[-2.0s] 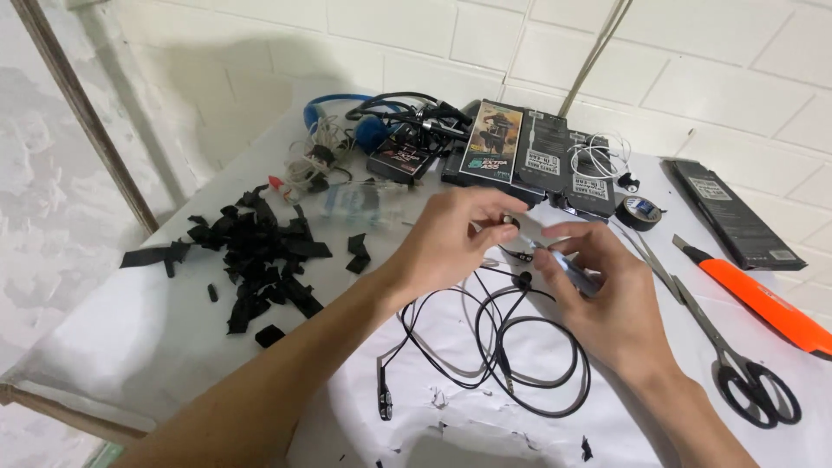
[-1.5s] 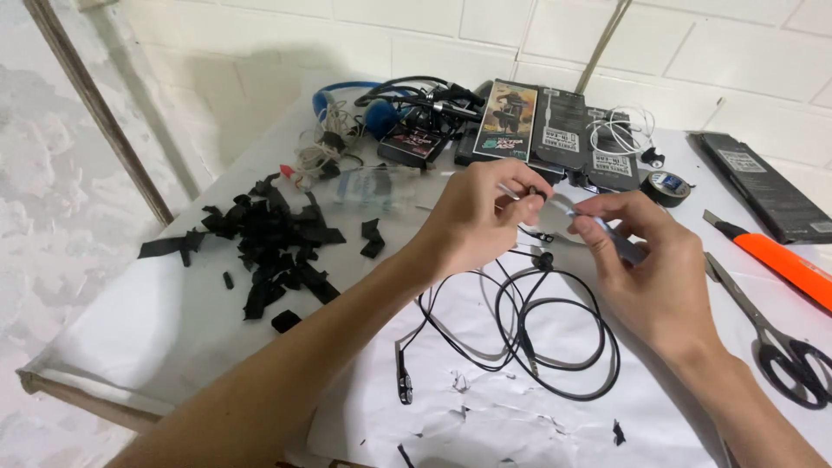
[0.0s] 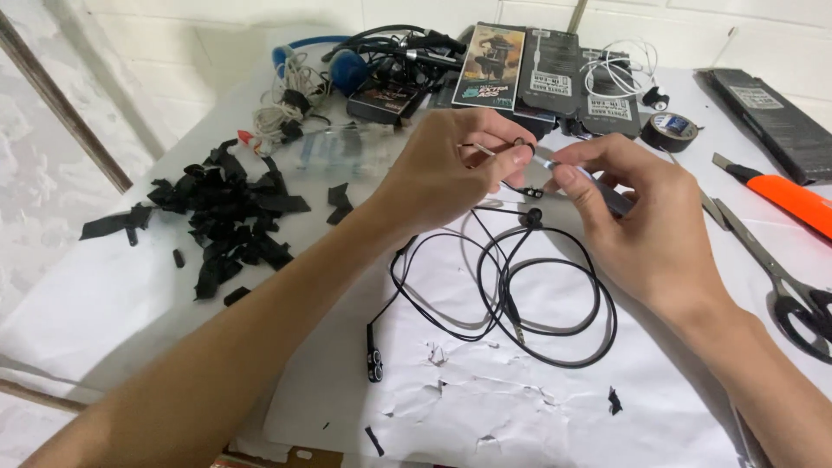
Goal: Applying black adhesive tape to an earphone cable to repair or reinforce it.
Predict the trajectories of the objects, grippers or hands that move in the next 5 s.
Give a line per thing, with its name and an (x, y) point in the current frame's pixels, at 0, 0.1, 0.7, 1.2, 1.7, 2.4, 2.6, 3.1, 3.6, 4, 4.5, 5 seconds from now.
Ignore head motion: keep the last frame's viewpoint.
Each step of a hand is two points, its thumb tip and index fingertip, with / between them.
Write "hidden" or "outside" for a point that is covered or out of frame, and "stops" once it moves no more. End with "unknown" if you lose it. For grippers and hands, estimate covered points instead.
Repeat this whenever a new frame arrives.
small blue-grey craft knife: (585, 182) (585, 185) (585, 191) (583, 188) (587, 190) (591, 191) (589, 192) (589, 203) (587, 193) (591, 193) (585, 201) (588, 203)
left hand: (531, 155)/(536, 150) (528, 156)/(537, 151) (535, 158)/(542, 153) (526, 160)/(531, 161) (524, 165)/(529, 155) (508, 174)/(533, 158) (529, 169)/(537, 164) (527, 169)/(535, 160) (526, 170)/(532, 166) (536, 159)/(538, 153) (527, 165)/(534, 148) (528, 160)/(539, 147)
right hand: (558, 171)/(555, 171) (548, 176)/(555, 172) (552, 175)/(547, 221) (562, 180)/(546, 162) (544, 182)/(549, 168) (552, 181)/(551, 167) (548, 182)/(546, 169) (548, 183)/(542, 211) (544, 187)/(550, 167) (553, 179)/(553, 197) (546, 190)/(540, 208) (544, 184)/(556, 237)

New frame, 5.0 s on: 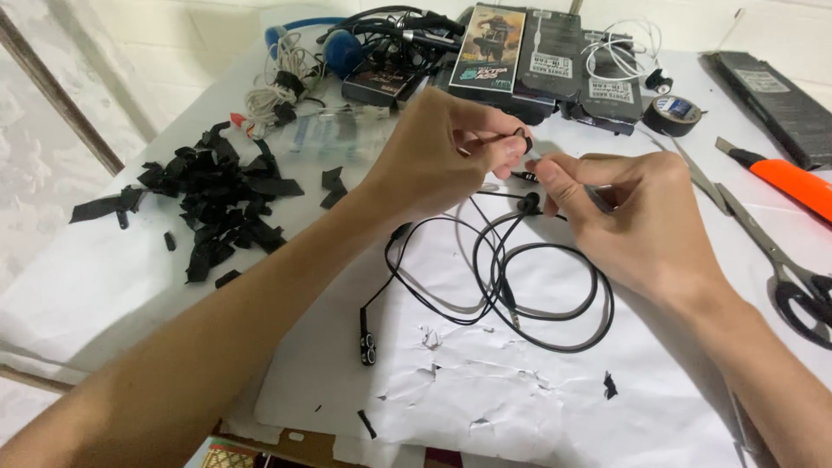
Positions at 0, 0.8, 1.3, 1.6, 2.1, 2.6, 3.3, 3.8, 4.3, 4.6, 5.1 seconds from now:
left hand: (522, 144)/(534, 131) (516, 134)/(535, 130) (522, 152)/(534, 146) (515, 141)/(532, 139) (503, 154)/(530, 143) (486, 139)/(530, 143) (518, 141)/(520, 139) (517, 134)/(531, 130) (528, 145)/(533, 141) (519, 139)/(524, 125) (509, 163)/(516, 150)
right hand: (538, 168)/(549, 222) (553, 158)/(557, 216) (547, 159)/(546, 211) (538, 175)/(559, 233) (543, 169)/(556, 231) (542, 172)/(542, 222) (542, 173)/(545, 218) (543, 171)/(545, 220) (538, 189)/(555, 142) (545, 169)/(550, 160) (552, 181)/(535, 175)

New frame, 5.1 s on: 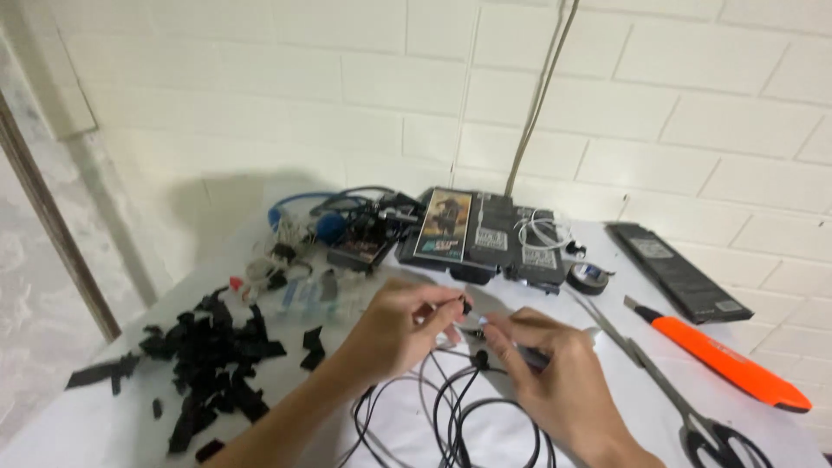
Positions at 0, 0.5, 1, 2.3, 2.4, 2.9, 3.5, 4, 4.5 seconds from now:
black earphones with round earbuds: (478, 423) (489, 419) (496, 417) (476, 420) stops
black earphones with oblong silver-ringed earbuds: (403, 426) (403, 426) (403, 426) (418, 409) (416, 408) (416, 409) (415, 411) stops
left hand: (458, 317)/(464, 306) (472, 323)/(470, 308) (456, 307)/(467, 306) (479, 332)/(486, 322) (463, 323)/(471, 312) (464, 322)/(472, 302) (468, 333)/(472, 305) (465, 322)/(466, 301) (456, 310)/(462, 298)
right hand: (490, 335)/(479, 327) (479, 344)/(479, 332) (494, 321)/(483, 324) (474, 348)/(487, 338) (483, 339)/(493, 336) (487, 334)/(478, 331) (484, 340)/(478, 347) (478, 341)/(473, 346) (488, 326)/(482, 323)

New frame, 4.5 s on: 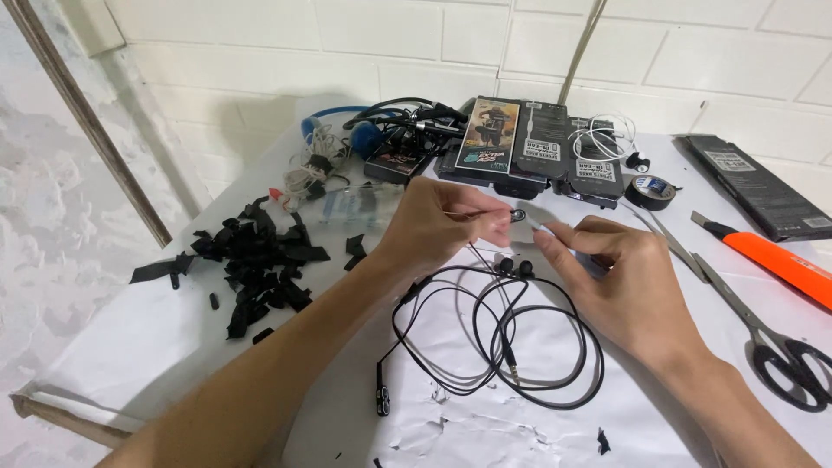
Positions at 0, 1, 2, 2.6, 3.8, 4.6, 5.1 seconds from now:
small blue-grey craft knife: (572, 254) (590, 225) (604, 241) (583, 248) (577, 264) (571, 269) (565, 252)
black earphones with oblong silver-ringed earbuds: (455, 328) (448, 330) (463, 295) (471, 283) (476, 312) (481, 319) (479, 324)
left hand: (506, 223)/(513, 211) (499, 196)/(507, 204) (375, 345)/(400, 363) (500, 235)/(517, 216) (509, 230)/(519, 224) (511, 239)/(519, 231) (516, 222)/(519, 227)
right hand: (542, 239)/(534, 237) (567, 220)/(557, 213) (570, 224)/(586, 269) (548, 234)/(539, 242) (539, 246)/(533, 258) (532, 262)/(514, 247) (536, 243)/(518, 234)

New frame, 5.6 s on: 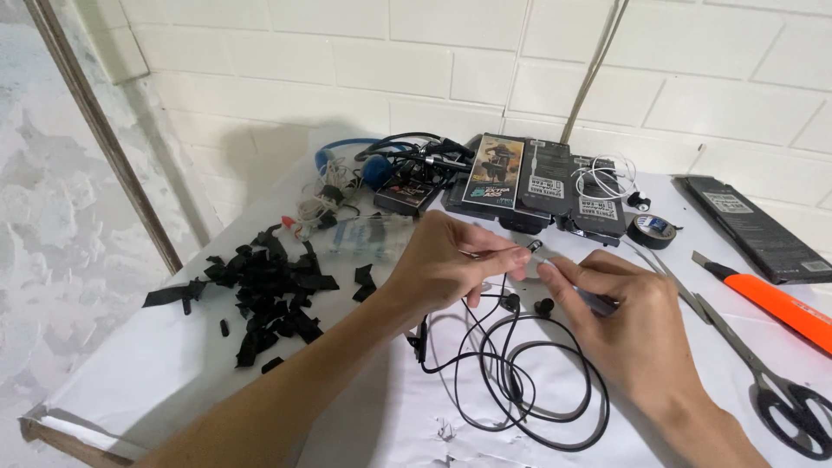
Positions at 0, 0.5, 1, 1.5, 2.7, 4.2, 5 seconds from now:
black earphones with oblong silver-ringed earbuds: (484, 356) (484, 358) (483, 354) (481, 345) (475, 339) (491, 327) (486, 330)
left hand: (530, 254)/(526, 262) (519, 256)/(521, 258) (513, 254)/(511, 263) (521, 260)/(522, 249) (531, 262)/(525, 244) (533, 269)/(533, 240) (519, 256)/(521, 244)
right hand: (547, 275)/(543, 267) (538, 283)/(531, 286) (542, 268)/(532, 264) (562, 268)/(557, 267) (553, 268)/(540, 265) (547, 279)/(534, 273) (560, 272)/(545, 263)

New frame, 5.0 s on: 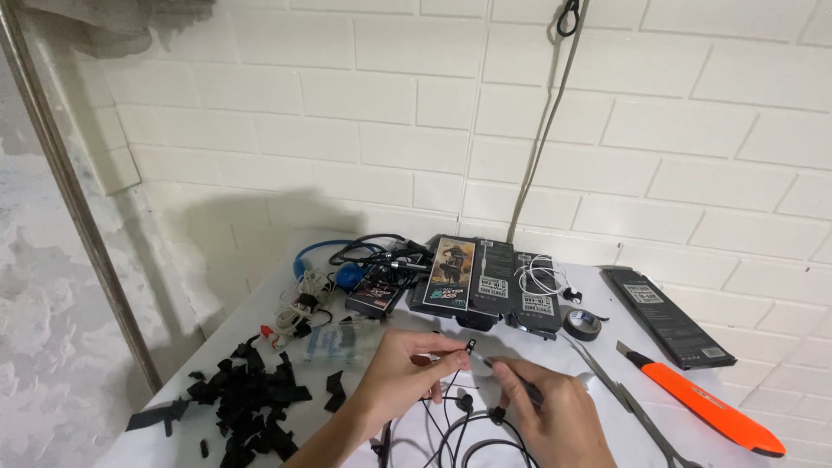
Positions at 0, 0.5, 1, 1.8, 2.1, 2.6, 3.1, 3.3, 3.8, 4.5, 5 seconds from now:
small blue-grey craft knife: (523, 386) (522, 373) (513, 374) (512, 381) (511, 379) (497, 378) (505, 379) (497, 380) (504, 376) (509, 373) (503, 378)
black earphones with oblong silver-ringed earbuds: (442, 429) (443, 422) (433, 415) (434, 443) (434, 437) (432, 418) (433, 402) (432, 435) (433, 442) stops
left hand: (465, 361)/(468, 347) (462, 356)/(465, 342) (457, 351)/(462, 351) (462, 357)/(465, 351) (464, 357)/(468, 352) (454, 355)/(457, 354) (451, 359)/(454, 359) (457, 356)/(456, 352) (454, 352)/(460, 350) (452, 344)/(456, 350) (453, 348)/(457, 360)
right hand: (501, 372)/(491, 361) (496, 367)/(500, 362) (491, 373)/(492, 361) (493, 376)/(486, 359) (493, 375)/(491, 357) (486, 374)/(475, 363) (497, 379)/(494, 384) (481, 380)/(468, 360) (484, 371)/(477, 366) (491, 368)/(485, 348) (486, 373)/(479, 368)

